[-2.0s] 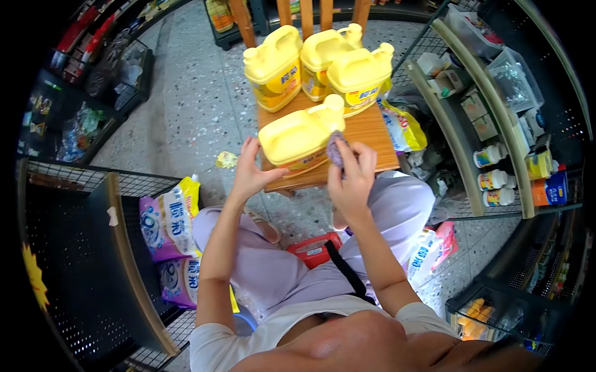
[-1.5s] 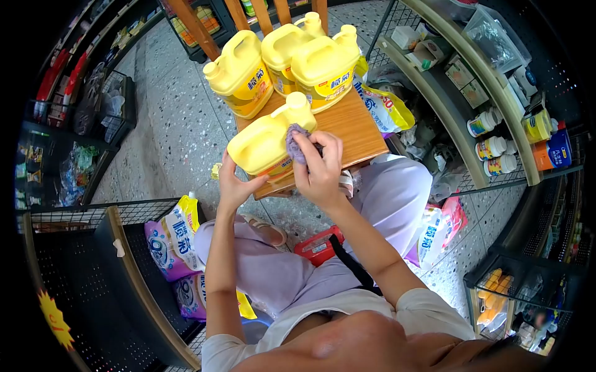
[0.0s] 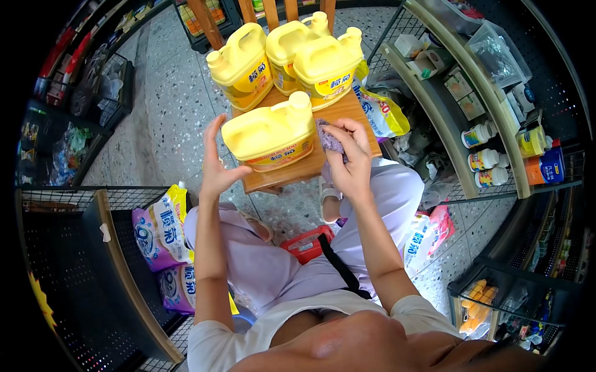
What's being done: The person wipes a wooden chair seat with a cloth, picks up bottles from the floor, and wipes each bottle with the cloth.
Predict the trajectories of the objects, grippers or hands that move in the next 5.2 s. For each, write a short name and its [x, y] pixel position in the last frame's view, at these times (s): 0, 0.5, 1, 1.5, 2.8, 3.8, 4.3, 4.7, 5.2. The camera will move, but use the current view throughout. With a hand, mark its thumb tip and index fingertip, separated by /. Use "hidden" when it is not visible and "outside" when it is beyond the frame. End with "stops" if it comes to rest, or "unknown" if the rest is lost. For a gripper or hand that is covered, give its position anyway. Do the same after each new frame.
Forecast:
purple cloth: [329, 141] [299, 130] [302, 125] [316, 123] [321, 112] [303, 119] [296, 98] [289, 101] [266, 117]
left hand: [250, 159]/[226, 123] [278, 160]/[273, 140] [278, 157]/[269, 135] [276, 158]/[270, 136] stops
right hand: [332, 149]/[328, 128] [310, 142]/[298, 118] [312, 135]/[301, 115] [325, 123]/[312, 109] [327, 114]/[315, 98] [308, 126]/[300, 103] [304, 107]/[297, 89] [296, 116]/[292, 94] [273, 134]/[267, 108]

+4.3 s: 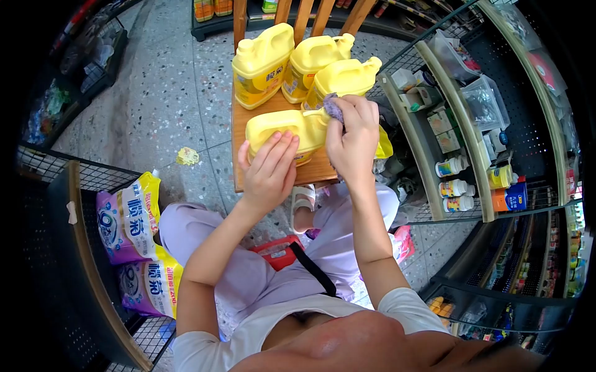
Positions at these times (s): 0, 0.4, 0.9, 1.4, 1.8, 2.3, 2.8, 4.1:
purple cloth: [333, 109] [327, 110] [304, 119] [350, 145] [338, 113] [352, 121] [351, 116] [333, 166]
right hand: [338, 119]/[337, 102] [329, 125]/[333, 105] [305, 136]/[308, 111] [360, 127]/[357, 111] [350, 117]/[331, 108] [332, 101]/[318, 105] [323, 95]/[325, 103] [345, 146]/[338, 132]

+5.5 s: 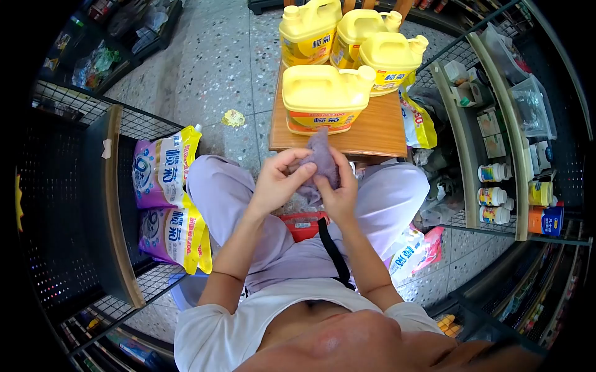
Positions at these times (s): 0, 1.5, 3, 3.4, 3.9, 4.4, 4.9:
yellow detergent jug with pump: [325, 99] [324, 93] [317, 79] stops
purple cloth: [319, 166] [306, 127] [293, 110] [293, 126] [296, 135] [295, 133] [311, 134]
left hand: [312, 167]/[315, 157] [293, 80]/[289, 64] [296, 53]/[296, 48] [293, 52]/[294, 47] [293, 48]/[295, 45] [297, 50]/[294, 38] [299, 51]/[298, 42]
right hand: [315, 178]/[327, 150] [311, 142]/[308, 120] [296, 123]/[288, 104] [298, 137]/[288, 120] [299, 147]/[290, 130] [300, 145]/[293, 128] [314, 144]/[310, 127]

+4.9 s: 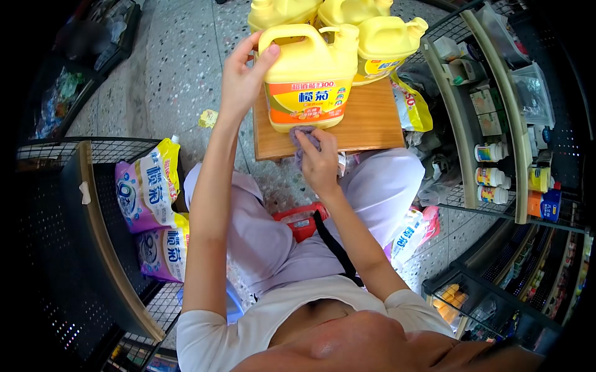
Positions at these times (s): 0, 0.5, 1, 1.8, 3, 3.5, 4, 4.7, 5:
purple cloth: [301, 140] [339, 131] [311, 64] [308, 108] [314, 141] [284, 135] [321, 137] [351, 90] [342, 61]
right hand: [305, 150]/[299, 133] [340, 138]/[343, 119] [315, 76]/[308, 53] [313, 120]/[305, 102] [321, 150]/[315, 134] [292, 146]/[283, 129] [326, 143]/[322, 125] [353, 96]/[359, 74] [348, 71]/[347, 48]

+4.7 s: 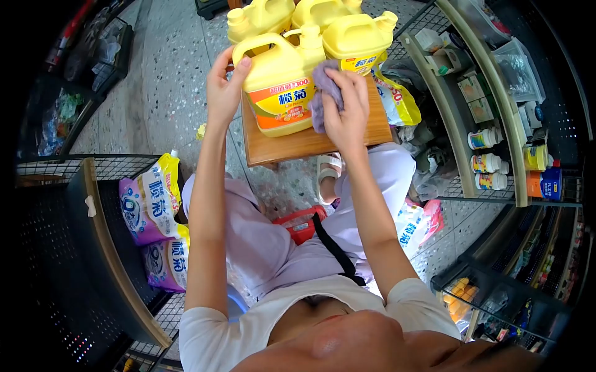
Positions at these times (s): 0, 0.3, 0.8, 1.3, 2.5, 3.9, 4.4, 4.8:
yellow detergent jug with pump: [281, 85] [280, 85] [285, 85] [284, 85] [286, 87] [287, 88] [291, 94] [289, 96]
purple cloth: [324, 89] [312, 64] [312, 110] [311, 125] [310, 133] [321, 141] [349, 118] [344, 107]
left hand: [249, 59]/[247, 47] [252, 61]/[250, 49] [251, 59]/[248, 47] [247, 59]/[245, 48] [251, 63]/[250, 51] [251, 68]/[248, 55] [253, 74]/[251, 59] [252, 77]/[251, 58]
right hand: [328, 95]/[330, 73] [320, 72]/[314, 51] [317, 117]/[314, 103] [318, 133]/[314, 119] [317, 139]/[315, 124] [329, 132]/[330, 118] [355, 111]/[361, 92] [346, 101]/[349, 77]

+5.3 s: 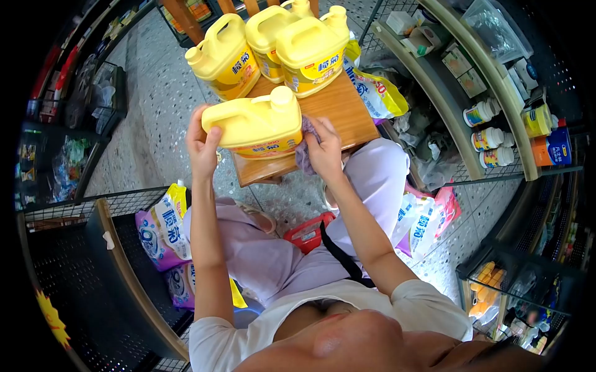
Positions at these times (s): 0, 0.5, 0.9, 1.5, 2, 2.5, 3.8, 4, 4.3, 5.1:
yellow detergent jug with pump: [257, 126] [258, 128] [259, 128] [255, 130] [262, 129] [263, 118] [249, 112] [252, 117] stops
purple cloth: [306, 147] [305, 163] [304, 173] [319, 137] [317, 145] [288, 179] [247, 116] [251, 116] [248, 125] [259, 152]
left hand: [215, 127]/[207, 104] [216, 126]/[208, 107] [216, 125]/[205, 106] [218, 146]/[190, 133] [263, 160]/[233, 144] [235, 129]/[251, 115] [264, 147]/[229, 115] stops
right hand: [308, 134]/[304, 116] [310, 142]/[309, 134] [308, 155]/[309, 149] [325, 127]/[326, 110] [314, 133]/[303, 120] [290, 177]/[283, 158] [249, 136]/[239, 118] [256, 138]/[242, 123] [252, 140]/[241, 125] [262, 157]/[255, 139]

